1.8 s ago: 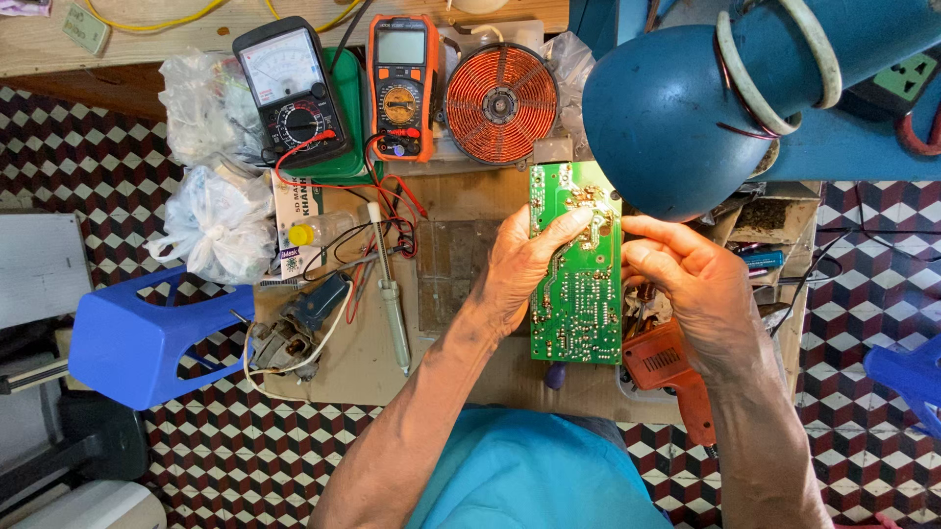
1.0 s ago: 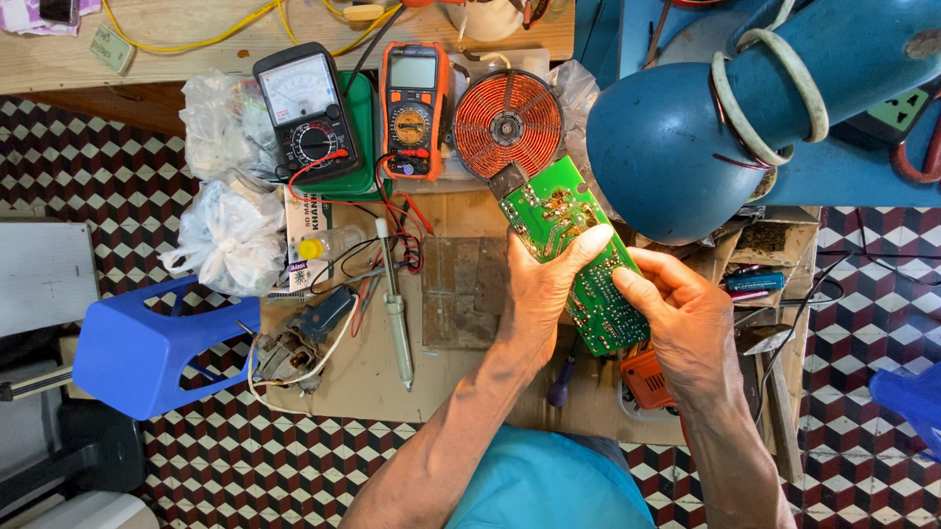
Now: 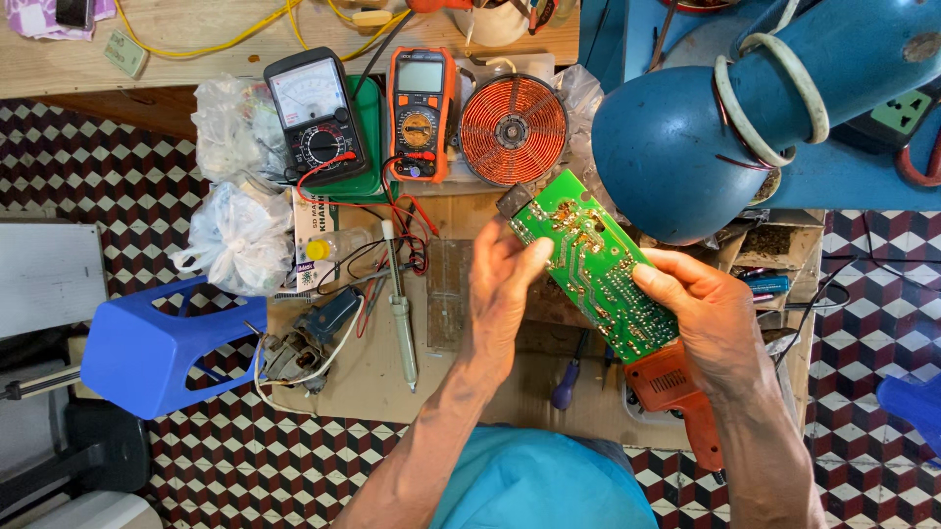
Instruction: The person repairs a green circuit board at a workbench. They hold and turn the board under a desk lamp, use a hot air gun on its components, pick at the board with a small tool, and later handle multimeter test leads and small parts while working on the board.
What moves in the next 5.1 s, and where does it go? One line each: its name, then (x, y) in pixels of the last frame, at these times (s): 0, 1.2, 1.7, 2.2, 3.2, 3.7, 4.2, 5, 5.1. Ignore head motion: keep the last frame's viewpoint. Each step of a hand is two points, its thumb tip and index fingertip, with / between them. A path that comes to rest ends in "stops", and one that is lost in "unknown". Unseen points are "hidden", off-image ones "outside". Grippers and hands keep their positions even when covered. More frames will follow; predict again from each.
green circuit board: (594, 267) (618, 310) (613, 315) (608, 315) (565, 247) (498, 248) (564, 252) (551, 261) (551, 261)
small black electronic component: hidden hidden hidden hidden hidden (578, 294) (602, 359) (530, 347) (521, 350)
left hand: (543, 248)/(517, 207) (596, 272)/(605, 272) (600, 279)/(599, 282) (595, 283)/(594, 284) (494, 224)/(512, 224) (435, 239)/(448, 230) (497, 232)/(493, 222) (518, 321)/(527, 313) (506, 322)/(514, 311)
right hand: (643, 273)/(627, 254) (653, 278)/(647, 275) (642, 286)/(637, 283) (633, 283)/(627, 282) (728, 316)/(724, 314) (575, 288)/(588, 263) (596, 351)/(606, 336) (698, 414)/(717, 396) (744, 411)/(750, 401)

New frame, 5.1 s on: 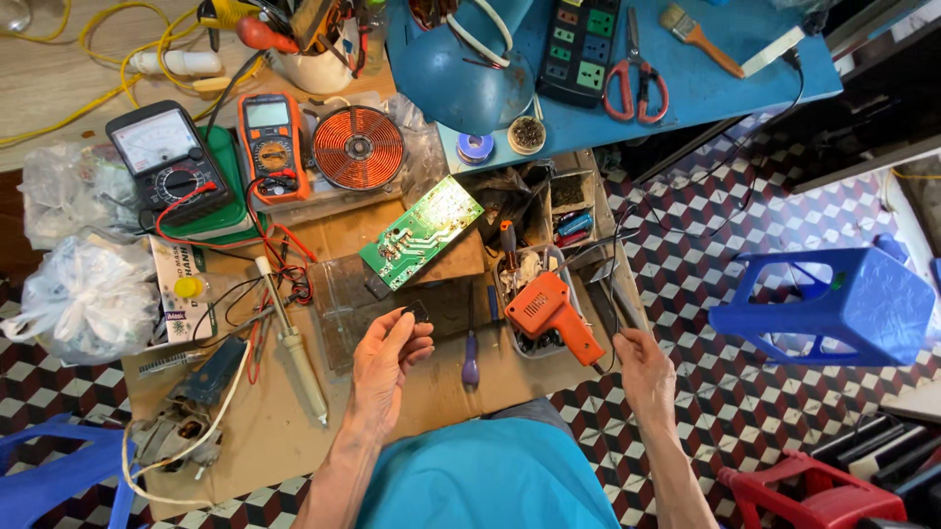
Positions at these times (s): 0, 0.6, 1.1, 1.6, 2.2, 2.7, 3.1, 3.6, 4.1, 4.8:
orange soldering gun: (544, 309) (551, 308) (648, 297) (783, 314) (761, 339) (762, 343) (751, 344) (751, 349) (753, 360) (745, 353)
small black electronic component: (416, 312) (413, 371) (406, 320) (407, 310) stops
left hand: (404, 319)/(410, 314) (392, 378)/(395, 379) (398, 315)/(397, 316) (461, 344)/(461, 356) (499, 334)/(490, 337) (493, 320)/(484, 323) (488, 324)/(483, 331) (500, 337)/(501, 353) (514, 351)/(503, 361) (549, 312)/(510, 281)
right hand: (617, 338)/(621, 333) (531, 344)/(551, 302) (651, 353)/(676, 306) (697, 348)/(688, 334) (670, 355)/(667, 339) (671, 367)/(666, 350) (661, 370)/(654, 355) (655, 374)/(647, 363) stops

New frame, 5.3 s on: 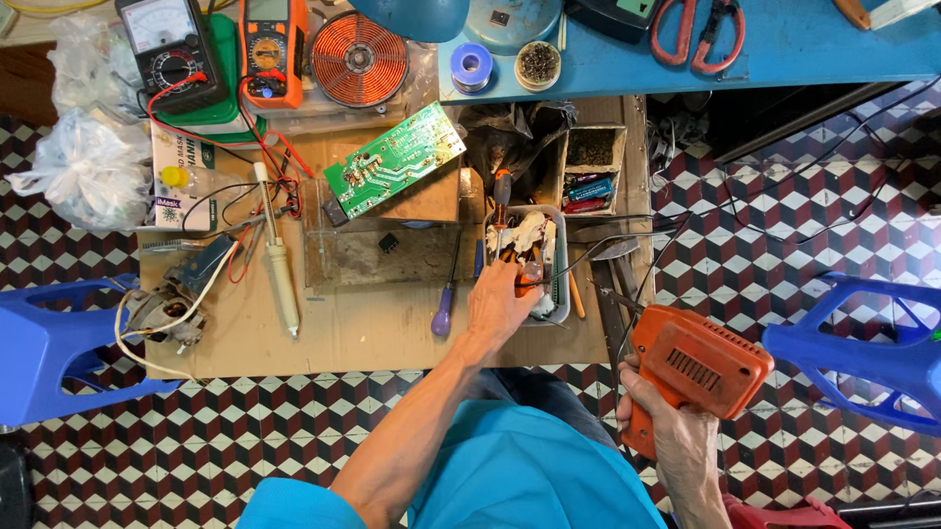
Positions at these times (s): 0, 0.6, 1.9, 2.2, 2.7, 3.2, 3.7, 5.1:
orange soldering gun: (697, 364) (671, 361) (680, 179) (669, 185) (666, 185) (642, 190) (650, 201) (647, 249)
orange plastic hand tool: (529, 275) (510, 297) hidden hidden (519, 298) stops
left hand: (539, 292)/(522, 277) (514, 313)/(503, 299) (531, 302)/(530, 272) (550, 299)/(536, 274) (524, 263)/(508, 246) (532, 281)/(524, 263) (497, 283)/(489, 257) (510, 315)/(477, 286)
right hand: (630, 377)/(629, 360) (609, 371)/(607, 359) (633, 200)/(638, 201) (628, 212)/(639, 214) (622, 205)/(630, 206) (605, 209)/(611, 216) (611, 221)/(614, 236) (648, 278)/(684, 251)

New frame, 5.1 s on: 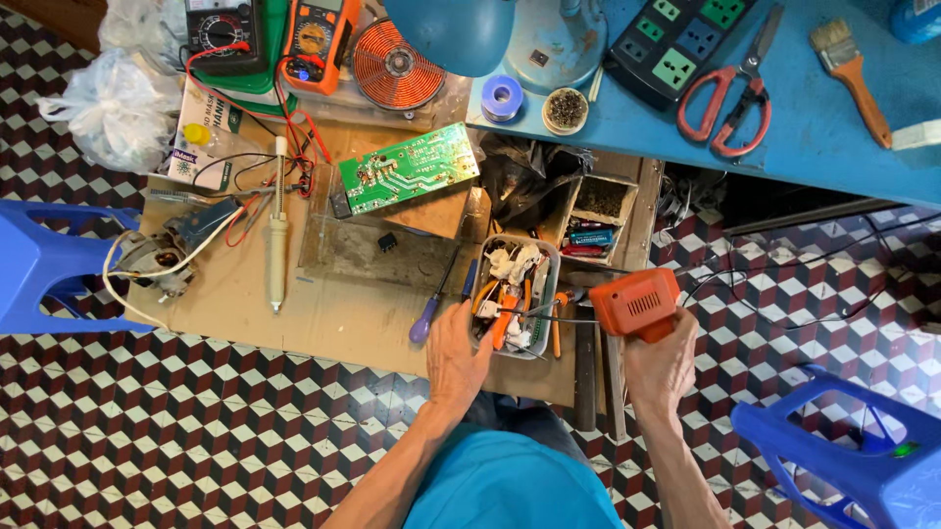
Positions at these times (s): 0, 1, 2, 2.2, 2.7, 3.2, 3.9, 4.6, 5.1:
orange soldering gun: (637, 304) (631, 265) (578, 351) (592, 360) stops
black and orange screwdriver: (563, 298) (563, 298) (563, 298) (563, 298) (552, 307) outside outside stops
left hand: (489, 336)/(465, 301) (491, 338)/(484, 313) (493, 318)/(481, 278) (485, 327)/(484, 288) (499, 306)/(523, 309) outside outside outside outside
right hand: (630, 332)/(672, 314) (639, 301)/(674, 261) (574, 370)/(580, 346) (534, 325)/(535, 298) (623, 336)/(602, 326) (462, 277)/(472, 260) (514, 324)/(522, 315) (526, 352)/(528, 348) unknown

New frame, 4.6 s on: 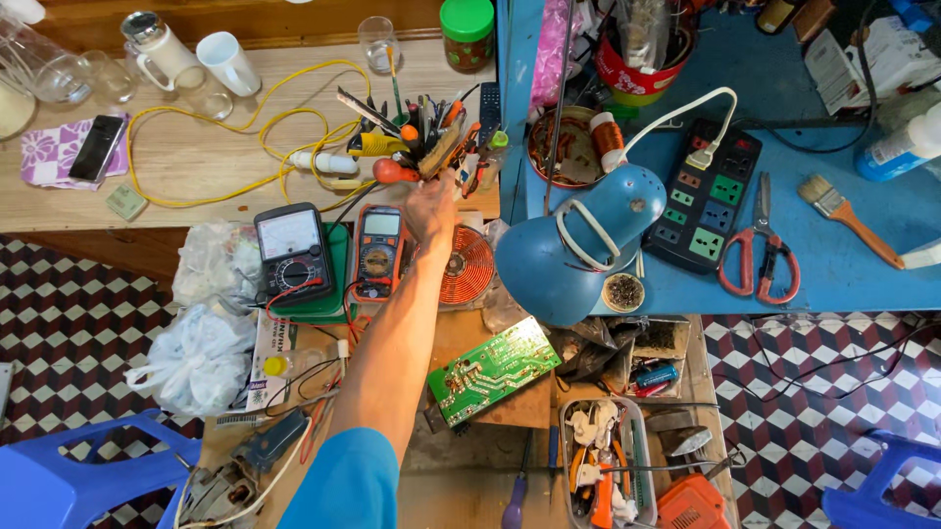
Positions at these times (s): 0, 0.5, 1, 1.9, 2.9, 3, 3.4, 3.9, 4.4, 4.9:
orange soldering gun: (690, 506) (690, 506) (690, 506) (690, 506) outside outside (660, 470) (654, 451) (649, 448) (643, 448)
metal tweezers: hidden hidden hidden (523, 489) (463, 352) (457, 347) (471, 371) (469, 382) (480, 379) (481, 373)
left hand: (450, 165)/(439, 173) (443, 163)/(441, 168) (405, 166)/(398, 165) (513, 520)/(511, 476) (442, 377)/(437, 365) (441, 371)/(436, 359) (456, 387)/(451, 376) (451, 403)/(447, 391) (462, 399)/(458, 386) (461, 395)/(458, 380)

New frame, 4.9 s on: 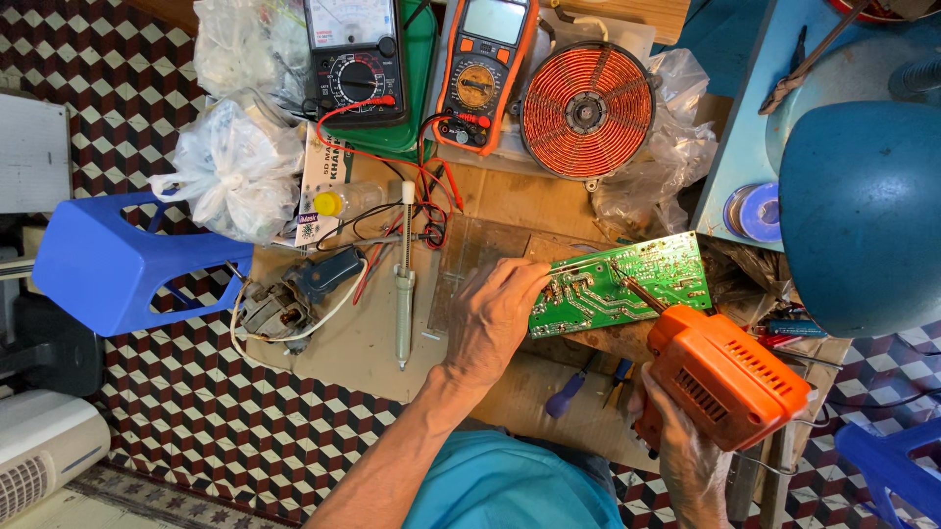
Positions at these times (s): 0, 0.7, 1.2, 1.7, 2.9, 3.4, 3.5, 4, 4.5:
green circuit board: (617, 285) (632, 292) (628, 289) (616, 328) (619, 323) stops
orange soldering gun: (720, 379) (773, 410) (785, 379) (752, 456) (708, 418) (705, 417) (705, 417) (712, 424) (679, 456)
metal tweezers: (573, 266) (579, 277) (574, 268) (577, 273) (585, 286) (586, 283) (584, 282) (575, 262) (565, 263)
left hand: (540, 284)/(542, 267) (553, 286)/(557, 265) (548, 280)/(552, 257) (547, 290)/(550, 271) (550, 287)/(564, 275) (546, 285)/(563, 273) (547, 285)/(563, 273) (554, 281)/(554, 259) (562, 289)/(555, 271)
right hand: (671, 414)/(650, 372) (685, 393)/(689, 365) (719, 347)/(731, 319) (669, 418)/(676, 393) (632, 412)/(629, 398) (633, 408)/(628, 400) (632, 408)/(628, 399) (632, 416)/(633, 401) (663, 464)/(720, 473)

